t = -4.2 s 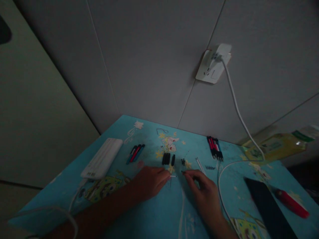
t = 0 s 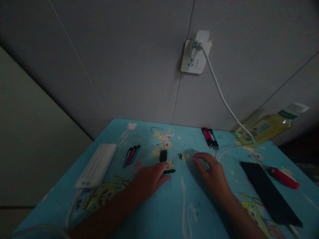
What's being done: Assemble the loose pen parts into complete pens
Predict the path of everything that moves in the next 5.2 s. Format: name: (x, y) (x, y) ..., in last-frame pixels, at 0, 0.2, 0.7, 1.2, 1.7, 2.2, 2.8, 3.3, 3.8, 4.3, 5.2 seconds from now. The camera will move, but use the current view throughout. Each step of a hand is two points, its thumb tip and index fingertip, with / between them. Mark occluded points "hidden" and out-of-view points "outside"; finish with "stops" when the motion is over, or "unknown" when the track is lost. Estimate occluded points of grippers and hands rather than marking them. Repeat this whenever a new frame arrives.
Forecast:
blue pen barrel: hidden hidden hidden hidden hidden hidden (171, 164) (164, 159) (162, 163) (162, 168) (203, 134)
black pen grip: (169, 171) (171, 171) (172, 173) (171, 172) (172, 173) (173, 176) (184, 166) (176, 166) (173, 172) (167, 182) hidden
silver pen tip: hidden (181, 167) (178, 171) (177, 172) (177, 173) (179, 177) (191, 167) (181, 169) hidden hidden hidden
left hand: (168, 176)/(168, 167) (168, 174)/(168, 172) (168, 176)/(168, 177) (168, 175)/(166, 178) (169, 177)/(167, 178) (170, 180)/(168, 178) (164, 166)/(164, 158) (156, 153)/(156, 152) (154, 154)/(155, 149) (158, 158)/(156, 153) (159, 158)/(161, 159)
right hand: (197, 160)/(194, 158) (184, 168)/(182, 167) (182, 172)/(179, 169) (180, 174)/(178, 171) (179, 175)/(176, 172) (181, 175)/(182, 185) (192, 164)/(192, 177) (181, 172)/(179, 167) (179, 176)/(177, 189) (169, 188)/(165, 189) (206, 143)/(206, 141)

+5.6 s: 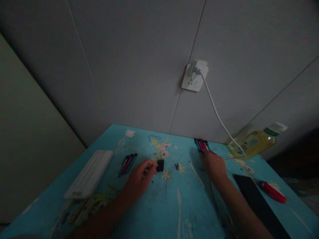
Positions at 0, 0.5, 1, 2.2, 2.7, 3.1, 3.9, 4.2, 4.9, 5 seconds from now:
blue pen barrel: (132, 163) hidden hidden (153, 166) (162, 165) (171, 171) (163, 169) (161, 169) (171, 183) (169, 185)
white ink refill: hidden hidden hidden hidden hidden hidden hidden (191, 167) (186, 175) (185, 177)
left hand: (155, 166)/(158, 167) (147, 164)/(152, 161) (137, 161)/(140, 157) (152, 163)/(152, 157) (156, 165)/(153, 162) (162, 173)/(158, 172) (165, 179)/(165, 174) (164, 179)/(165, 175) (165, 191)/(174, 181) (165, 191)/(174, 181)
right hand: (202, 155)/(202, 153) (188, 178)/(184, 171) (184, 178)/(179, 174) (163, 152)/(163, 152) (178, 172)/(174, 170) (180, 178)/(175, 172) (196, 169)/(194, 167) (197, 172)/(195, 176) (187, 176)/(185, 169) (186, 177)/(185, 177)

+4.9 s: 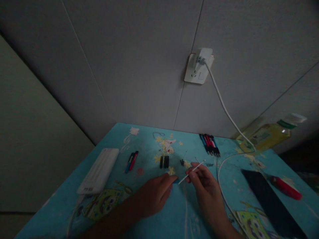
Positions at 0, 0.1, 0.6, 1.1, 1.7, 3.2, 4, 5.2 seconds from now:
blue pen barrel: (175, 181) (174, 182) (171, 179) (164, 167) hidden hidden hidden hidden
white ink refill: (191, 172) (190, 175) (182, 178) (170, 160) (172, 174) (173, 183) (172, 180) (174, 180)
small dark pen connector: hidden hidden hidden hidden (185, 173) (180, 183) (179, 181) (179, 180)
left hand: (171, 188)/(179, 178) (170, 187)/(179, 178) (171, 184)/(176, 178) (165, 173)/(169, 160) (169, 178)/(172, 177) (170, 186)/(166, 186) (169, 183)/(169, 179) (167, 183)/(171, 177)
right hand: (192, 173)/(190, 167) (191, 175)/(190, 174) (181, 183)/(176, 174) (184, 167)/(184, 169) (188, 174)/(186, 176) (180, 186)/(175, 181) (182, 182)/(178, 175) (183, 182)/(179, 186)

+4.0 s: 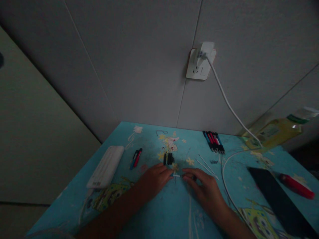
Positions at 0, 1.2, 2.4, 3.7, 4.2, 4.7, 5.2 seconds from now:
black pen grip: (171, 159) (171, 159) (171, 159) (168, 158) (187, 162) (185, 165) (185, 169)
left hand: (173, 178)/(173, 175) (171, 179)/(175, 173) (171, 181)/(175, 175) (160, 159)/(162, 162) (168, 169)/(170, 171) (170, 171)/(170, 172) (170, 173)/(170, 174)
right hand: (186, 177)/(182, 170) (187, 178)/(183, 182) (185, 180)/(181, 183) (172, 160)/(170, 155) (196, 163)/(191, 159) (192, 167)/(187, 162) (192, 170)/(187, 166)

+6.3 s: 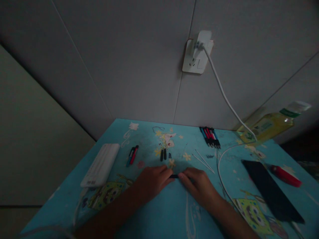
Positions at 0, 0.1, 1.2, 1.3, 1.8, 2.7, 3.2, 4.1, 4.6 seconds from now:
black pen grip: (174, 176) (175, 174) (176, 177) (176, 175) (174, 169) stops
left hand: (172, 179)/(169, 179) (171, 177)/(169, 177) (172, 180)/(172, 177) (172, 179)/(171, 176) (168, 172)/(172, 168) (172, 175)/(170, 170) (170, 174)/(169, 175) (171, 175)/(172, 172) (170, 175)/(171, 170)
right hand: (180, 176)/(179, 181) (178, 179)/(175, 172) (190, 166)/(188, 169) (203, 157)/(201, 154) (211, 158)/(209, 155) (185, 170)/(183, 167) (184, 171)/(181, 168) (182, 172)/(179, 170) (182, 175)/(181, 167)

